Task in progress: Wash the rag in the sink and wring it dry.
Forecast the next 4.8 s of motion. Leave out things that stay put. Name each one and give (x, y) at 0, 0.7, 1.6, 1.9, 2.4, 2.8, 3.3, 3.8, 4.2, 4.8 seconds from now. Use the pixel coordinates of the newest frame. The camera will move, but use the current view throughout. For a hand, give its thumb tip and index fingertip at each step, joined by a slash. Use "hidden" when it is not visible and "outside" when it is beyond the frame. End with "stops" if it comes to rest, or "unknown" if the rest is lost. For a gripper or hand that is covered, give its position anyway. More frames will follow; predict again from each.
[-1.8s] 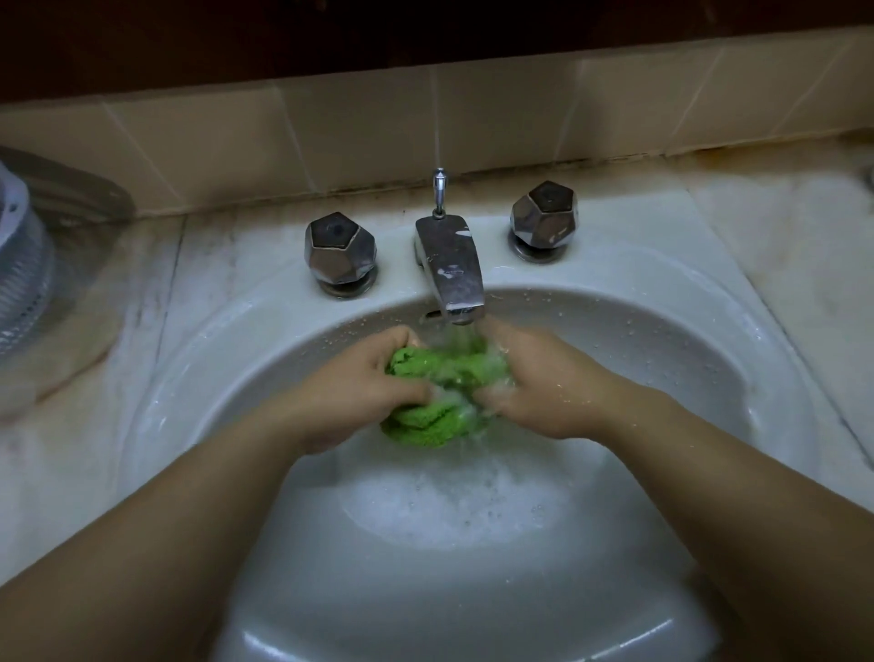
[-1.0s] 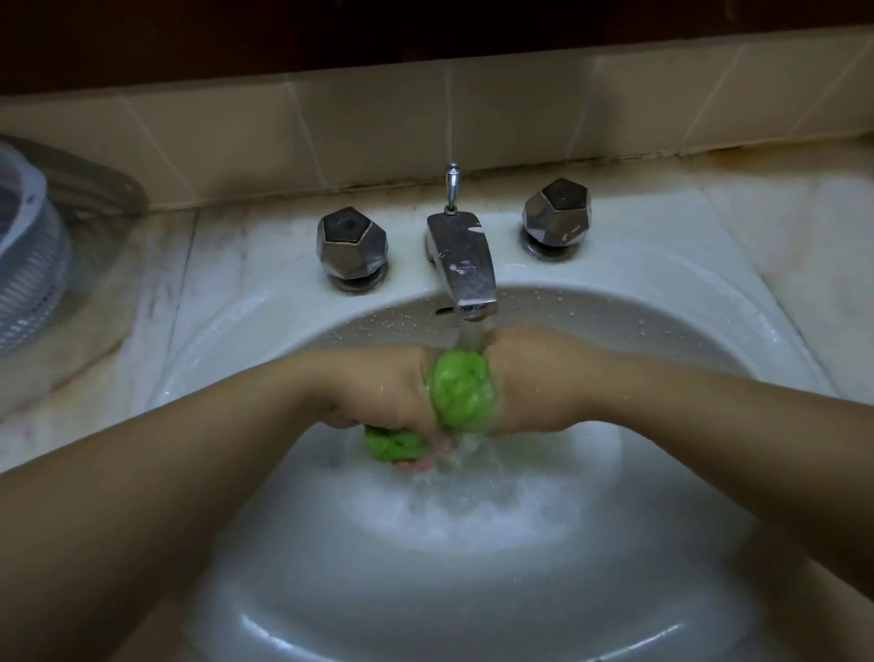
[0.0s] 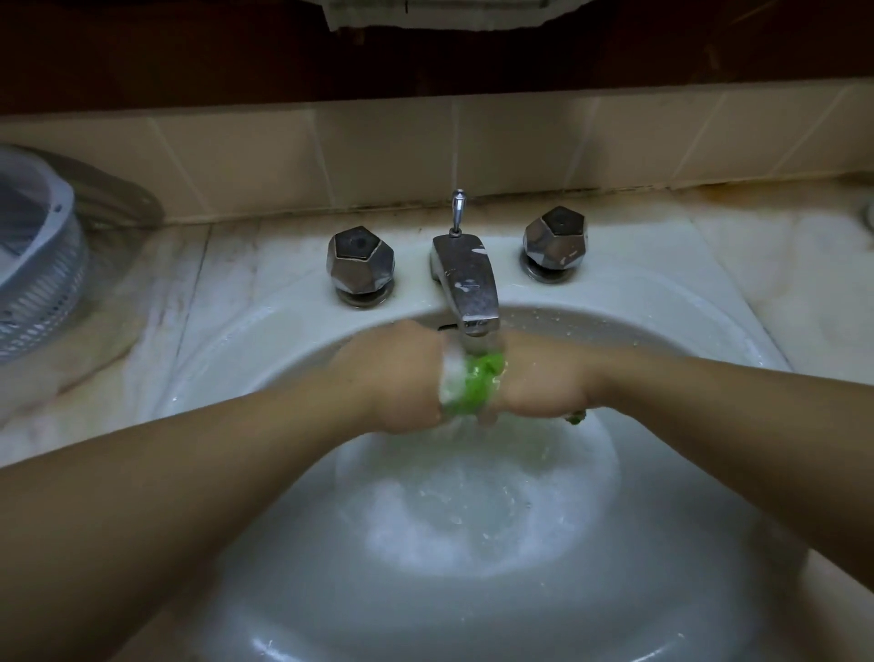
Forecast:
green rag: (474, 382) (442, 399) (447, 392) (436, 409) (478, 368) (483, 382) (461, 399) (478, 374) (460, 370) (479, 391)
left hand: (472, 409)/(466, 385) (455, 435)/(458, 415) (442, 441)/(444, 393) (468, 443)/(474, 388) (457, 385)/(444, 365) (461, 395)/(458, 336) (455, 445)/(477, 430) (480, 385)/(477, 377) (464, 411)/(474, 381) (492, 355)/(504, 373)
right hand: (466, 418)/(453, 399) (469, 405)/(447, 381) (481, 403)/(481, 393) (461, 423)/(434, 361) (492, 397)/(501, 400) (471, 420)/(467, 404) (473, 426)/(466, 385) (477, 411)/(483, 402) (466, 388)/(461, 381) (488, 404)/(494, 401)

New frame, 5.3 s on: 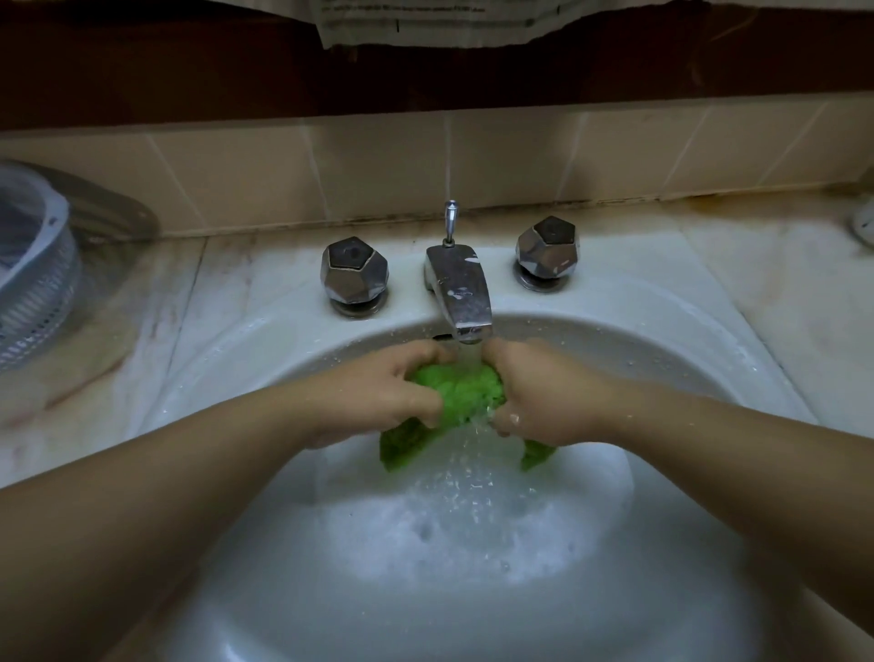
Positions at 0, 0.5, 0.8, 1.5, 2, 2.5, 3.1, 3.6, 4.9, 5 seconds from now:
green rag: (457, 396) (454, 405) (466, 459) (467, 428) (438, 390) (418, 383) (441, 402) (499, 377) (459, 432) (461, 434)
left hand: (446, 419)/(471, 369) (447, 434)/(432, 421) (442, 480)/(446, 444) (443, 448)/(429, 421) (421, 405)/(432, 379) (422, 397)/(427, 356) (436, 473)/(455, 419) (530, 407)/(511, 375) (446, 389)/(448, 370) (454, 391)/(466, 365)
right hand: (489, 409)/(474, 384) (458, 435)/(463, 420) (490, 471)/(482, 451) (485, 453)/(475, 416) (455, 407)/(444, 390) (432, 378)/(426, 359) (466, 339)/(451, 351) (502, 334)/(503, 369) (479, 358)/(482, 388) (481, 361)/(485, 392)

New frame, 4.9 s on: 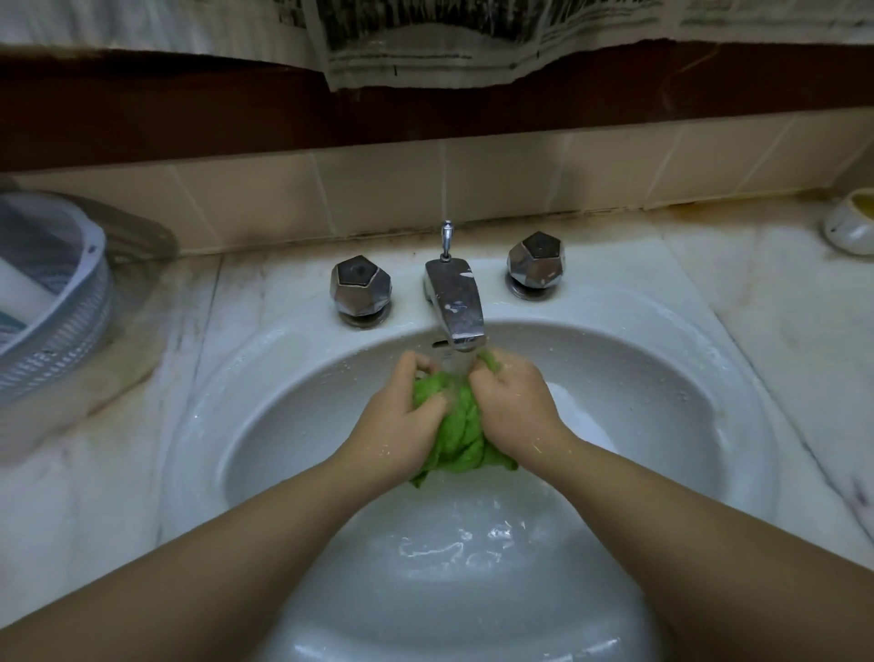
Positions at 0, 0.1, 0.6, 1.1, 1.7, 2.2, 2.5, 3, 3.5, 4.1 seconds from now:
green rag: (457, 430) (460, 431) (447, 401) (425, 396) (433, 389) (425, 396) (430, 392) (382, 391) (341, 430) (411, 440)
left hand: (445, 392)/(446, 375) (453, 393)/(462, 370) (461, 420)/(451, 378) (427, 406)/(417, 367) (429, 408)/(424, 369) (420, 418)/(414, 375) (425, 409)/(418, 371) (384, 410)/(379, 368) (347, 515)/(342, 392) (387, 468)/(383, 462)
right hand: (475, 363)/(478, 390) (477, 366)/(481, 394) (516, 346)/(505, 342) (523, 260)/(537, 242) (514, 247)/(545, 235) (459, 219)/(452, 233) (453, 236)/(451, 250) (404, 339)/(390, 306) (354, 489)/(361, 446) (434, 460)/(442, 468)

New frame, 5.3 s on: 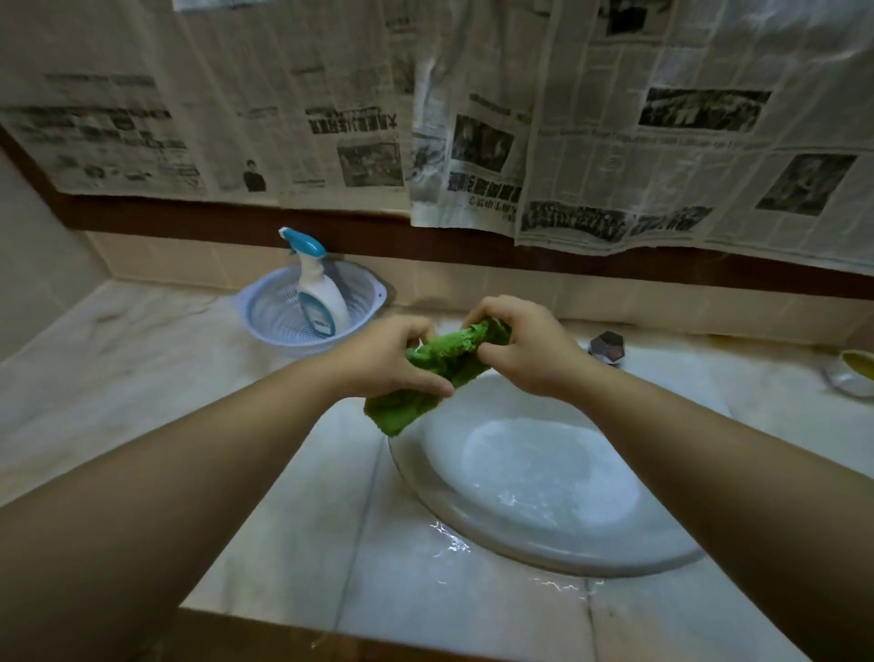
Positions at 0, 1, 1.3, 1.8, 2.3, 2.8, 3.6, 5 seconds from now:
green rag: (440, 366) (261, 372) (251, 351) (229, 318) (209, 258) (177, 279) (217, 478) (265, 522)
left hand: (457, 383)/(434, 359) (245, 366)/(248, 352) (190, 348)/(166, 349) (109, 278)/(70, 279) (23, 210)/(18, 215) outside (43, 569)/(39, 575) (230, 424)/(222, 428)
right hand: (482, 346)/(466, 332) (303, 286)/(303, 285) (343, 269)/(343, 274) (359, 216)/(368, 219) (362, 163)/(353, 167) (340, 185)/(332, 184) (373, 475)/(367, 469) (283, 420)/(284, 396)

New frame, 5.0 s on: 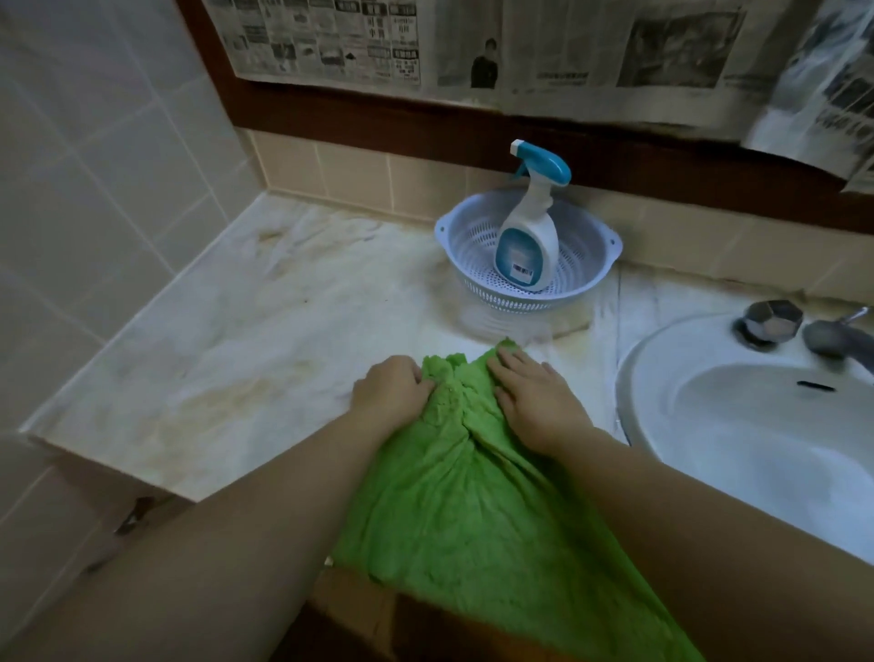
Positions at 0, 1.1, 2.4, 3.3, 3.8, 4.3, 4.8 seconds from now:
green rag: (478, 498) (478, 468) (480, 443) (485, 531) (457, 513) (416, 536) (561, 533)
left hand: (431, 379)/(419, 381) (356, 326)/(353, 325) (328, 280)/(322, 271) (286, 572)/(291, 577) (317, 533)/(269, 527) (296, 552)/(277, 540) (492, 551)/(486, 522)
right hand: (498, 384)/(490, 354) (583, 347)/(580, 339) (656, 297)/(648, 287) (664, 599)/(661, 593) (409, 460)/(401, 435) (338, 409)/(328, 397) (507, 395)/(502, 398)

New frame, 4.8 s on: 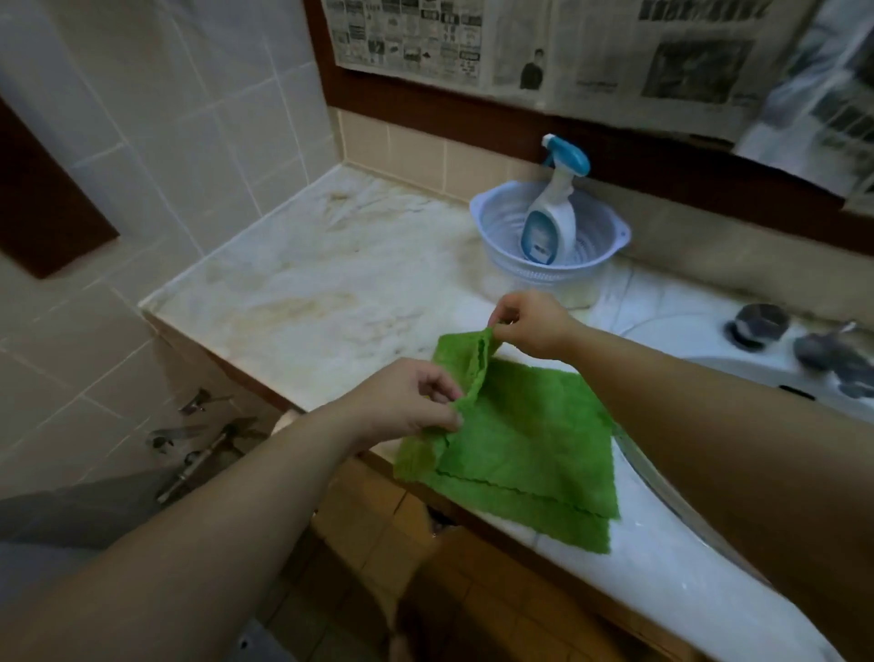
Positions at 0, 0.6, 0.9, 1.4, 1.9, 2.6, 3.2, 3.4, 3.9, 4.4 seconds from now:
green rag: (516, 437) (544, 455) (528, 450) (528, 400) (520, 427) (515, 424) (577, 442) (575, 448) (551, 436) (551, 428)
left hand: (455, 425)/(456, 407) (565, 446)/(573, 435) (504, 380)/(505, 350) (498, 332)/(499, 324) (467, 449)/(474, 431) (489, 400)/(467, 380) (615, 423)/(572, 389) (577, 423)/(577, 410) (543, 411)/(526, 415) (481, 400)/(484, 405)
right hand: (499, 334)/(494, 334) (610, 389)/(601, 380) (581, 390)/(576, 366) (586, 351)/(583, 347) (564, 471)/(560, 459) (503, 424)/(525, 380) (629, 443)/(633, 397) (642, 450)/(638, 410) (565, 439)/(572, 420) (495, 444)/(515, 390)

